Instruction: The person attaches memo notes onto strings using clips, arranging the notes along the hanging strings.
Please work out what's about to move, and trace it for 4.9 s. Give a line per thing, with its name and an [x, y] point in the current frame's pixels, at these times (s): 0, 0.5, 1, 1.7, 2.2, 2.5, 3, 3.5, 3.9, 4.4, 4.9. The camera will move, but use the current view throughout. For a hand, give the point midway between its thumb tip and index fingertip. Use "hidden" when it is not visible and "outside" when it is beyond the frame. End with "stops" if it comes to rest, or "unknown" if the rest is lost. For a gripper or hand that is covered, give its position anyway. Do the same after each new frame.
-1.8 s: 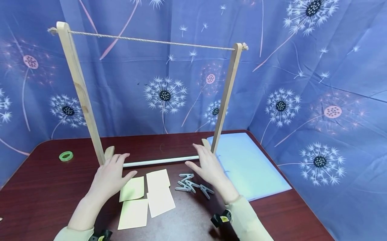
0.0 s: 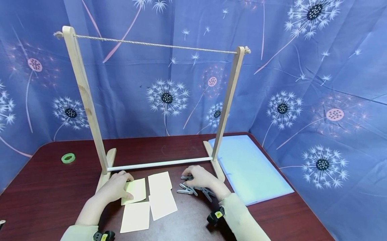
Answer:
yellow memo note: [135, 191] [134, 190] [131, 190] [128, 185] [130, 182] [130, 174] [124, 151] [119, 123] [111, 96] [102, 67] [101, 64]
gray plastic clothespin: [187, 178] [186, 178] [185, 175] [186, 171] [185, 166] [186, 161] [182, 151] [169, 111] [149, 68] [119, 26] [97, 19]
left hand: [135, 190] [135, 188] [133, 183] [131, 179] [129, 178] [127, 170] [117, 150] [109, 119] [99, 91] [90, 62] [86, 57]
right hand: [186, 180] [184, 181] [182, 176] [185, 172] [184, 167] [185, 163] [181, 151] [169, 110] [149, 64] [119, 19] [96, 9]

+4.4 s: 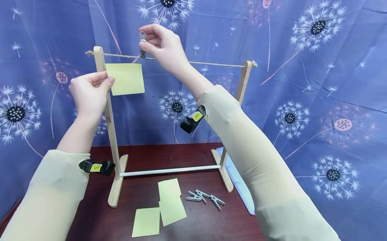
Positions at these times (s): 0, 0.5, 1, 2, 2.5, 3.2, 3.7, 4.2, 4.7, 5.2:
gray plastic clothespin: [143, 44] [124, 39] [126, 44] [124, 53] stops
left hand: [114, 75] [110, 70] [110, 70] [110, 70] [110, 69] [111, 69] [112, 68] [111, 69] [112, 76] [119, 96]
right hand: [142, 38] [123, 30] [125, 34] [123, 41] [122, 42] [122, 44] [122, 42] [123, 41] [135, 35] [165, 56]

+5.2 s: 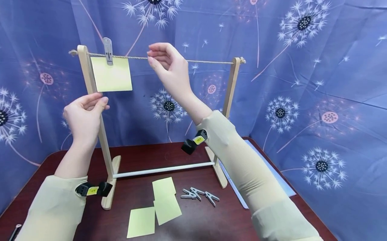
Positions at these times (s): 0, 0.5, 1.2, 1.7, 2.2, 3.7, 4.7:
yellow memo note: [141, 222] [141, 222] [141, 222] [141, 222] [142, 222] [140, 215] [139, 215]
gray plastic clothespin: [211, 197] [211, 197] [211, 197] [211, 197] [211, 197] [208, 190] [208, 187]
left hand: [107, 95] [128, 137] [142, 178] [144, 200] [142, 210] [137, 212] [141, 208]
right hand: [151, 53] [176, 109] [199, 158] [206, 178] [210, 192] [212, 190] [214, 189]

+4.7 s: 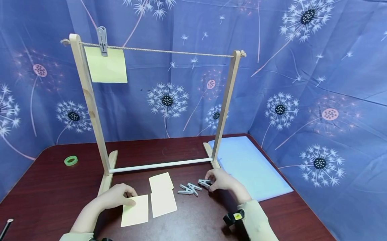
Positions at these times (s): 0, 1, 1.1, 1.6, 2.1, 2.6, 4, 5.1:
yellow memo note: [135, 210] [141, 198] [141, 196] [142, 192] [142, 190] [142, 188] [143, 161] [153, 111]
gray plastic clothespin: [205, 183] [203, 169] [204, 167] [207, 164] [205, 165] [203, 165] [203, 154] [195, 101]
left hand: [138, 203] [138, 195] [138, 194] [138, 192] [138, 192] [138, 189] [135, 163] [147, 112]
right hand: [211, 186] [207, 170] [207, 168] [211, 164] [210, 164] [208, 164] [208, 150] [199, 98]

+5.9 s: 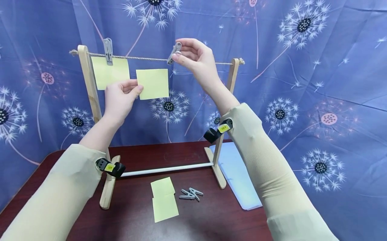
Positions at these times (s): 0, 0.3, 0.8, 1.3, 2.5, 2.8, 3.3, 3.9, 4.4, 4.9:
yellow memo note: [153, 84] [150, 76] stops
gray plastic clothespin: [174, 53] [163, 41] [148, 44] [150, 48] [148, 59] [147, 58] [147, 59] [147, 57] stops
left hand: [143, 84] [140, 76] [137, 75] [137, 75] [138, 76] [138, 76] [138, 76] [138, 75] [137, 77] [139, 83]
right hand: [176, 49] [164, 35] [149, 36] [149, 39] [145, 49] [146, 49] [145, 50] [144, 48] [146, 46] [162, 41]

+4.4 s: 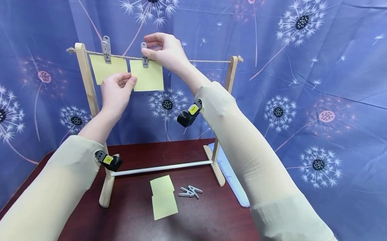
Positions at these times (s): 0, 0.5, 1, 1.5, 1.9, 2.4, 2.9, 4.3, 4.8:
left hand: [136, 75] [138, 82] [147, 111] [154, 151] [157, 170] [161, 186] [162, 195] [160, 201] [159, 201]
right hand: [145, 44] [161, 38] [175, 77] [191, 130] [197, 157] [198, 176] [199, 188] stops

